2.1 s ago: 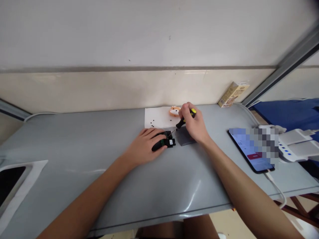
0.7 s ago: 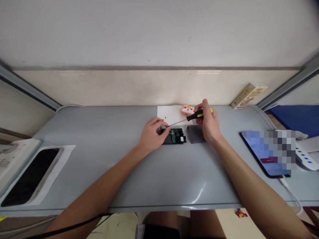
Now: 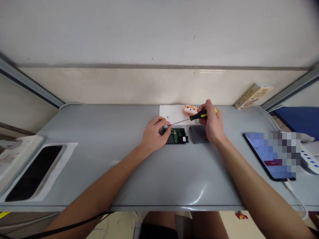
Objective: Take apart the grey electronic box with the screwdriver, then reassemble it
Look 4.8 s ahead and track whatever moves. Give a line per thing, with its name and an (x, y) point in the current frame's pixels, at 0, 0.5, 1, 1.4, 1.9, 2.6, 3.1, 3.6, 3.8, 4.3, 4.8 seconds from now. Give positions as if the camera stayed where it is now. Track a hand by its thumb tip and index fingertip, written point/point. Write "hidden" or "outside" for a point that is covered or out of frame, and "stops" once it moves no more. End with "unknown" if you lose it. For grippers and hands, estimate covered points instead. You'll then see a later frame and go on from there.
black and yellow screwdriver: (195, 117) (191, 115) (187, 117) (185, 118) (185, 119) (172, 115) (175, 116) (176, 117) (177, 116) (178, 116) (181, 116)
left hand: (169, 127)/(171, 128) (168, 128)/(170, 128) (160, 126)/(165, 128) (161, 128)/(167, 130) stops
right hand: (210, 98)/(199, 114) (201, 101)/(196, 109) (194, 106)/(190, 112) (192, 108)/(189, 112) (191, 108)/(189, 113) (170, 104)/(170, 110) (177, 99)/(182, 109) (177, 99)/(181, 110) (183, 96)/(180, 106) (184, 96)/(181, 103) (189, 94)/(185, 106)

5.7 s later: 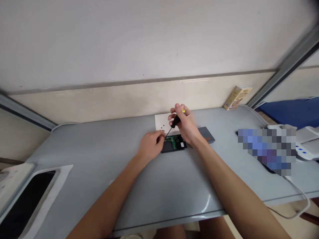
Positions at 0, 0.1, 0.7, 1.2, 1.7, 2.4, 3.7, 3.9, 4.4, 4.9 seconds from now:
right hand: (177, 104)/(179, 115) (176, 104)/(181, 115) (174, 106)/(180, 115) (176, 106)/(175, 111) (178, 103)/(169, 114) (180, 104)/(168, 117) (180, 102)/(176, 116) (176, 104)/(174, 114) (180, 103)/(175, 112) (186, 100)/(176, 111)

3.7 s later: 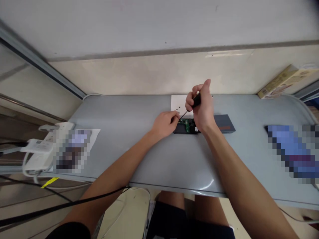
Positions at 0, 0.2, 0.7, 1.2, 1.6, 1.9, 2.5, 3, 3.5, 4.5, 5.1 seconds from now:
black and yellow screwdriver: (192, 106) (188, 105) (191, 104) (193, 104) (195, 107) (191, 105) (192, 105) (230, 91) (226, 120) (236, 104) (209, 112)
grey vented box cover: (221, 124) (221, 124) (221, 124) (221, 124) (221, 124) (221, 124) (221, 124) (221, 124) (216, 122) (194, 124) (196, 125)
left hand: (176, 118)/(180, 121) (175, 118)/(180, 120) (175, 117)/(179, 120) (175, 117)/(179, 120) (175, 117)/(179, 120) (175, 117)/(179, 120) (175, 117)/(180, 120) (177, 121)/(179, 121) (176, 134)/(180, 118) (183, 134)/(184, 111) (186, 135)/(188, 113)
right hand: (206, 78)/(196, 96) (201, 80)/(195, 94) (205, 79)/(195, 91) (214, 77)/(196, 90) (209, 77)/(201, 94) (203, 81)/(199, 94) (202, 82)/(199, 95) (222, 77)/(217, 75) (219, 133)/(213, 117) (257, 82)/(240, 93) (230, 93)/(213, 103)

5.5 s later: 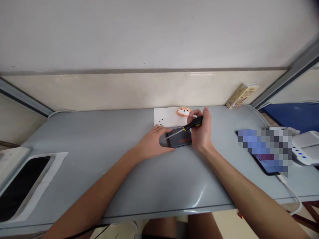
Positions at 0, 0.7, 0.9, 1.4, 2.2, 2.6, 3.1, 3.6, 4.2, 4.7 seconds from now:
black and yellow screwdriver: (187, 127) (180, 119) (178, 119) (181, 117) (193, 117) (189, 123) (188, 124) (185, 122) (181, 119) (188, 118)
box base with green circuit board: hidden hidden hidden hidden (176, 138) (176, 138) (177, 139) (177, 139) (177, 138) (167, 139)
grey vented box cover: (179, 137) (180, 139) (180, 139) (181, 137) (176, 132) (176, 132) (177, 133) (177, 132) (177, 132) (168, 133)
left hand: (173, 150)/(174, 132) (170, 147)/(173, 134) (171, 149)/(174, 135) (172, 148)/(172, 134) (156, 126)/(159, 128) (159, 130)/(165, 129) (164, 140)/(168, 137) (163, 139)/(168, 139) (169, 140)/(173, 134) (162, 137)/(166, 134)
right hand: (207, 107)/(191, 118) (189, 110)/(184, 117) (186, 112)/(182, 118) (191, 109)/(184, 115) (205, 107)/(201, 113) (197, 111)/(195, 116) (195, 113)/(194, 118) unknown

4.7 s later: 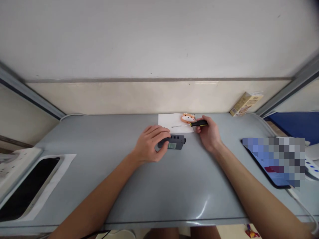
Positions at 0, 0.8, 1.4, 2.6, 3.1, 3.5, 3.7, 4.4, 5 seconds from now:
black and yellow screwdriver: (192, 124) (198, 130) (199, 130) (184, 125) (193, 123) (194, 123) (193, 123) (200, 125) (191, 128)
box base with green circuit board: (171, 145) (174, 144) (175, 144) (175, 146) (181, 144) (182, 145) (181, 145) hidden hidden
grey vented box cover: (172, 138) (175, 139) (176, 138) (175, 139) (181, 149) (182, 151) (182, 151) (184, 145) (182, 143)
left hand: (166, 142)/(170, 139) (174, 143)/(179, 141) (173, 143)/(182, 141) (168, 147)/(176, 139) (174, 141)/(175, 139) (173, 140)/(176, 137) (174, 142)/(177, 136) (173, 143)/(174, 143) (166, 135)/(171, 135)
right hand: (202, 115)/(199, 120) (203, 119)/(204, 121) (204, 119)/(205, 121) (193, 117)/(187, 124) (205, 113)/(198, 120) (205, 113)/(199, 120) (206, 112)/(199, 120) (210, 112)/(207, 120) (201, 114)/(197, 123)

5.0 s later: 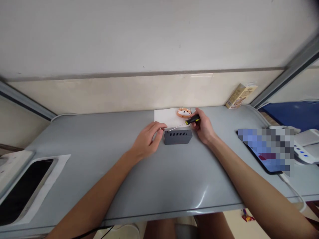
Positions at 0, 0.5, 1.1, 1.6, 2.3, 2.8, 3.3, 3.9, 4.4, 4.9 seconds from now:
black and yellow screwdriver: (187, 122) (188, 123) (188, 122) (182, 121) (190, 117) (193, 120) (193, 120) (194, 120) (198, 118) (203, 117)
grey vented box cover: (178, 137) (178, 137) (178, 137) (178, 136) (169, 135) (171, 136) (171, 136) (171, 135) (171, 135) (166, 134)
left hand: (162, 131)/(167, 130) (159, 136)/(169, 131) (158, 136)/(169, 135) (164, 137)/(171, 135) (161, 138)/(166, 135) (169, 136)/(173, 132) (169, 137)/(175, 130) (169, 137)/(175, 131) (168, 136)/(175, 131) (160, 137)/(167, 128)
right hand: (197, 108)/(193, 117) (197, 108)/(193, 117) (197, 108)/(193, 117) (190, 110)/(185, 119) (202, 105)/(197, 113) (203, 106)/(201, 114) (202, 106)/(200, 114) (204, 106)/(201, 114) (207, 106)/(206, 113) (215, 104)/(212, 112)

